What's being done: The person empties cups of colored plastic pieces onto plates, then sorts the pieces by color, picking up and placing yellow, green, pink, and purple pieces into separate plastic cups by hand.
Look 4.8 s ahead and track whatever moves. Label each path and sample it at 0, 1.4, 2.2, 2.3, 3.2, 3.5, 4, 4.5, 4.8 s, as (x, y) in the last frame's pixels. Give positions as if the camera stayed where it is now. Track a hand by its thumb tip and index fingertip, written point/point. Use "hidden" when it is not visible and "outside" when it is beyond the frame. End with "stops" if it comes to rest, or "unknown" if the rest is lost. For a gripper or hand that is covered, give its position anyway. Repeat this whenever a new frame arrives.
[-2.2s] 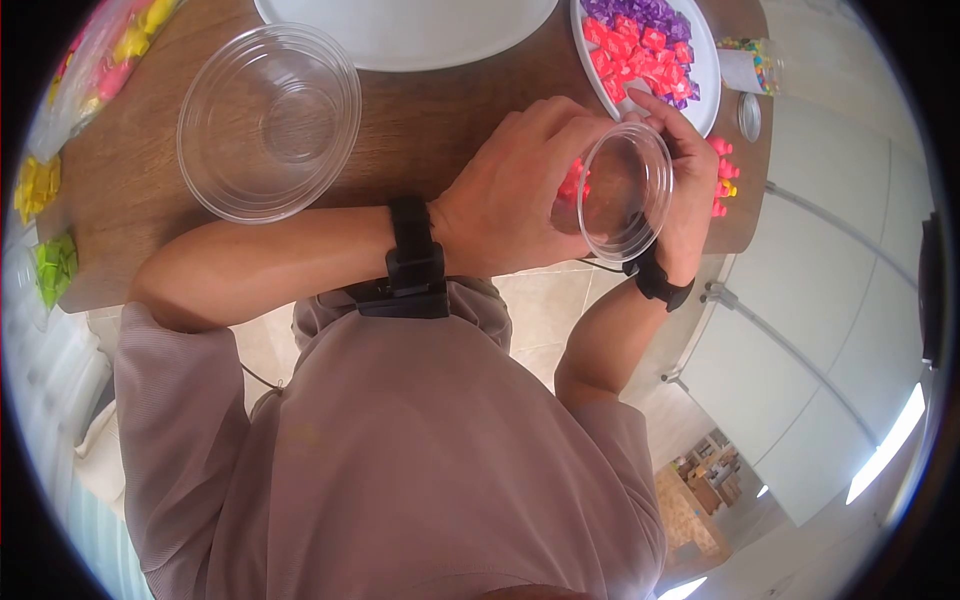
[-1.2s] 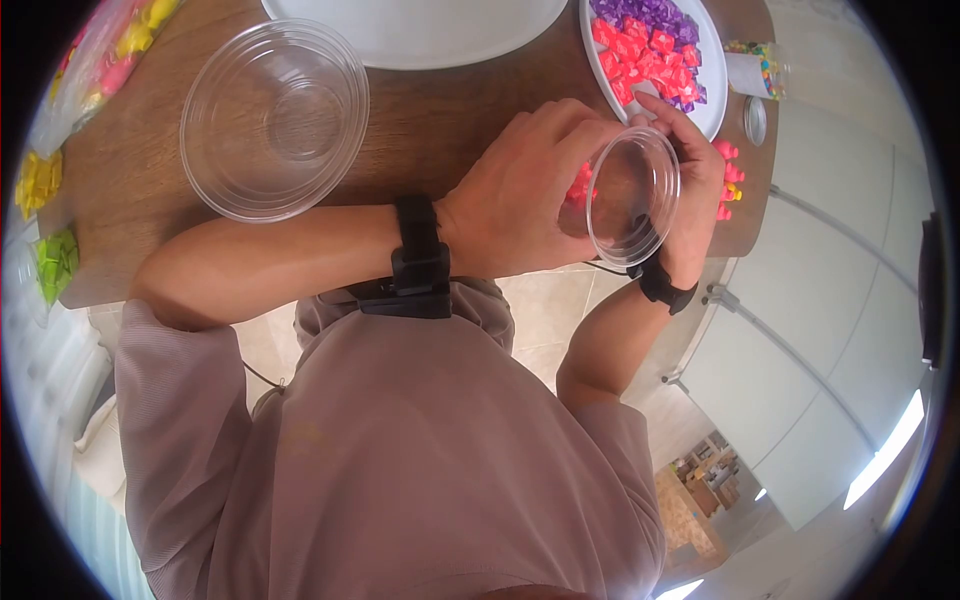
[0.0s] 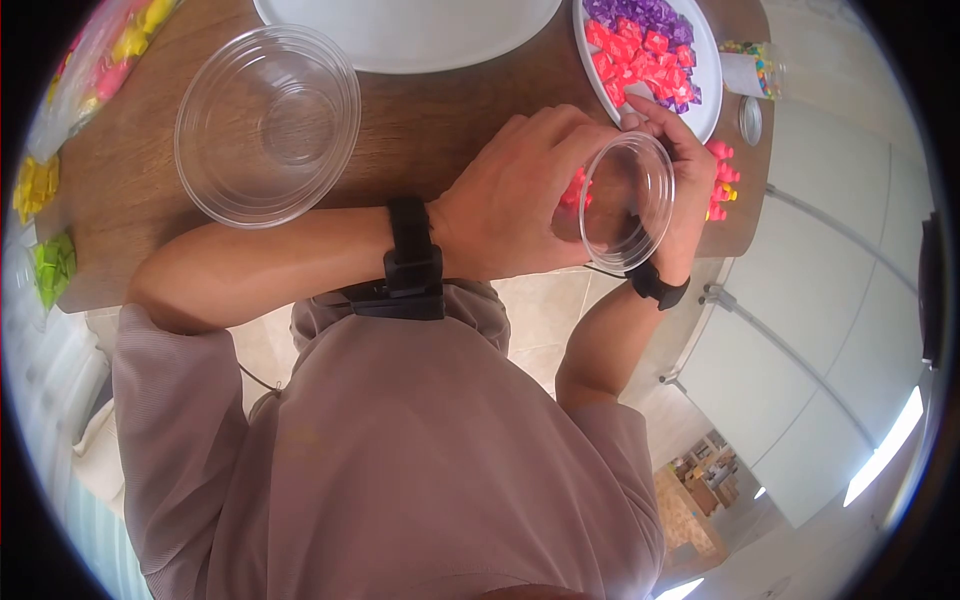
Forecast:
pink plastic piece: hidden (615, 92) (617, 87) (617, 87) (598, 172) hidden hidden hidden hidden
pink plastic piece: hidden hidden hidden hidden hidden (673, 73) (700, 80) (596, 143) hidden
right hand: (624, 119)/(630, 99) (636, 117)/(650, 103) (619, 91)/(640, 83) (614, 90)/(636, 85) (677, 161)/(685, 160) (668, 88)/(675, 67) (696, 93)/(709, 77) (694, 184)/(706, 152) (677, 94)/(680, 71)

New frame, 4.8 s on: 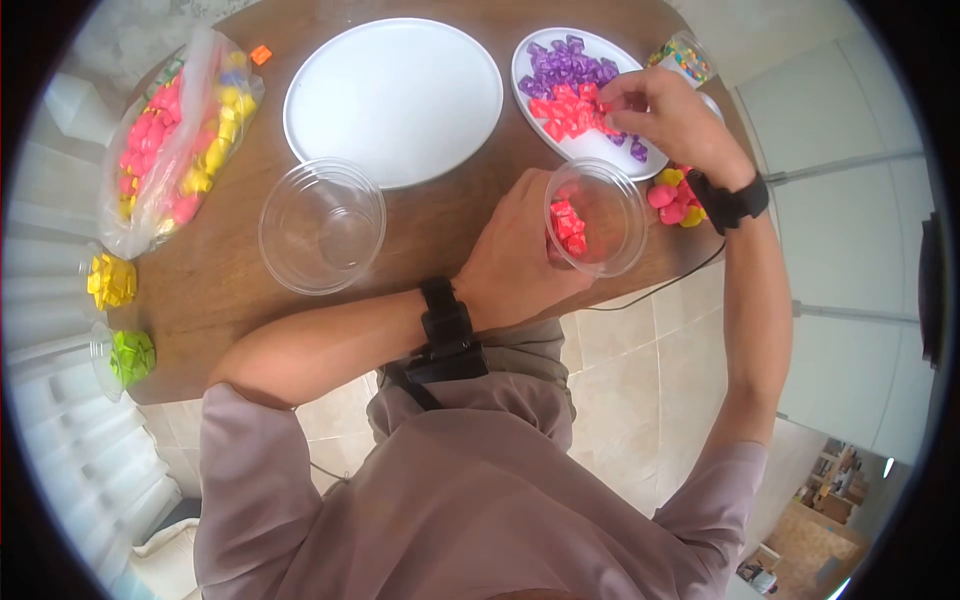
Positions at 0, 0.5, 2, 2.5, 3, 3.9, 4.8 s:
clear plastic cup with pink pieces: (593, 219) (590, 221) (593, 220) (593, 220) (593, 222) (593, 221) (579, 205)
left hand: (589, 268)/(580, 179) (591, 270)/(587, 186) (587, 270)/(581, 182) (590, 271)/(582, 183) (588, 269)/(581, 182) (590, 270)/(583, 183) (581, 250)/(563, 166)
right hand: (611, 123)/(607, 104) (596, 131)/(607, 119) (618, 124)/(625, 115) (613, 145)/(607, 133) (582, 129)/(594, 116) (624, 130)/(630, 132) (557, 135)/(563, 129)

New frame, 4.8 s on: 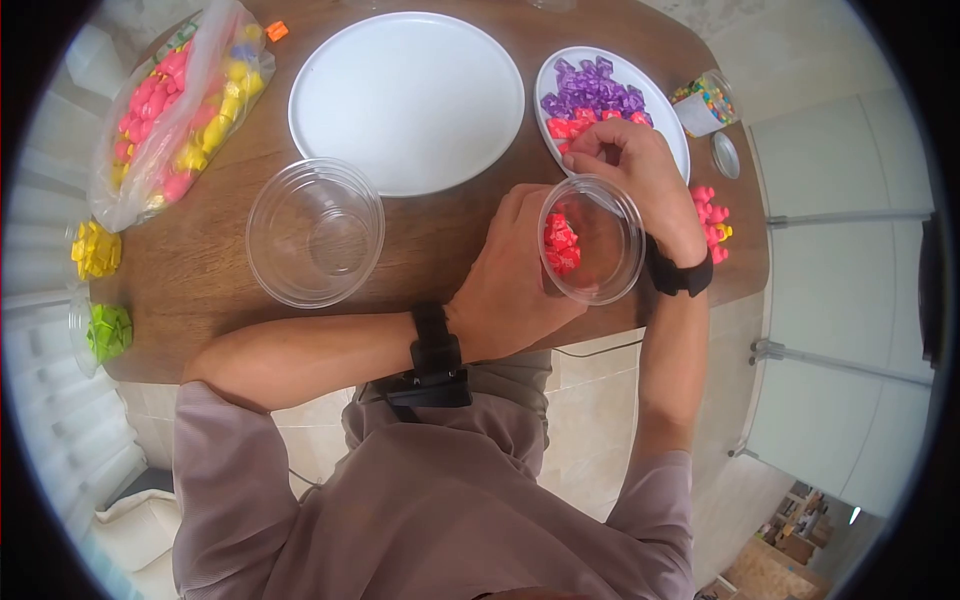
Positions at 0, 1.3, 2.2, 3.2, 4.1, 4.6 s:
left hand: (583, 287)/(579, 198) (587, 295)/(569, 184) (606, 458)/(624, 447) (481, 339)/(489, 325) (486, 345)/(486, 328) (486, 378)/(492, 363)
right hand: (574, 162)/(581, 155) (626, 118)/(624, 107) (698, 357)/(707, 339) (470, 301)/(466, 298) (450, 310)/(448, 307) (456, 368)/(455, 361)

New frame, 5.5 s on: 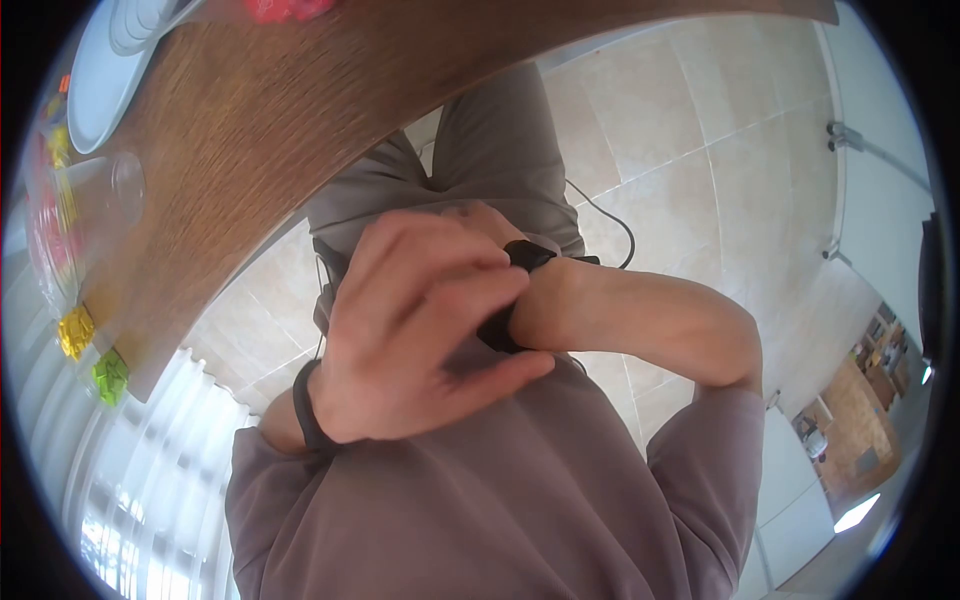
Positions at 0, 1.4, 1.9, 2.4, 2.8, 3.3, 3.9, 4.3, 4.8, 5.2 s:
left hand: (517, 355)/(514, 273) (478, 269)/(471, 214) (513, 204)/(494, 161) (525, 221)/(519, 184) (484, 135)/(477, 130) (475, 125)/(466, 118) (477, 178)/(468, 168) (527, 227)/(511, 193) (520, 219)/(506, 202) (521, 209)/(510, 202)
right hand: (435, 291)/(439, 289) (408, 102)/(408, 95) (464, 55)/(457, 43) (494, 40)/(494, 28) (484, 115)/(490, 111) (384, 231)/(375, 188) (450, 191)/(423, 165) (485, 265)/(462, 239) (440, 325)/(398, 290) (380, 361)/(364, 280)

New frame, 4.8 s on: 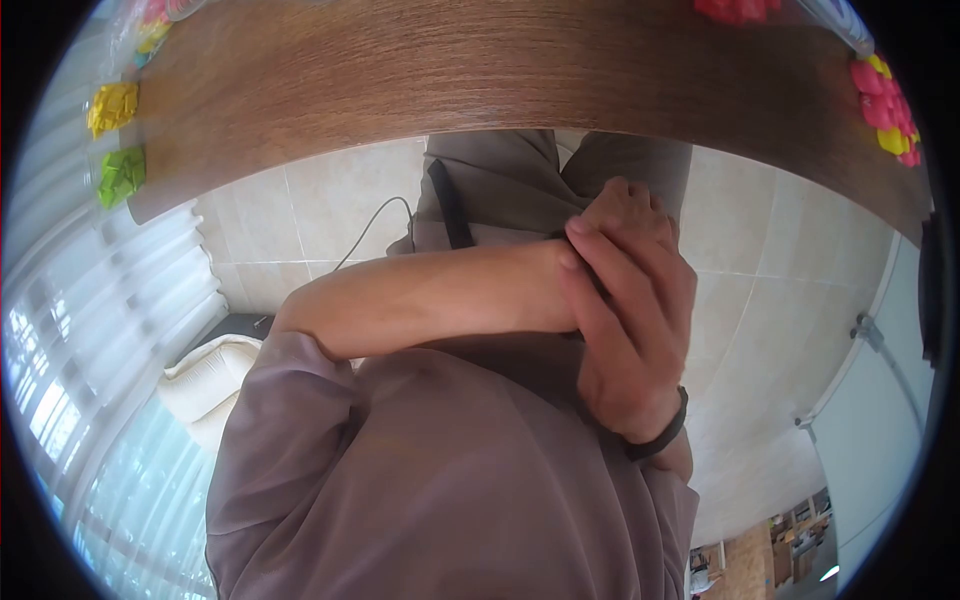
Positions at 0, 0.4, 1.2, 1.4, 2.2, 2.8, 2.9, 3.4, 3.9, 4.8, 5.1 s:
clear plastic cup with pink pieces: (758, 11) (758, 11) (758, 11) (758, 11) (758, 11) outside outside outside outside stops
left hand: (640, 256)/(634, 235) (632, 248)/(623, 236) (639, 138)/(637, 131) (626, 132)/(620, 114) (705, 90)/outside unknown
right hand: (581, 313)/(573, 261) (472, 316)/(513, 230) (529, 243)/(568, 195) (517, 238)/(542, 186) unknown

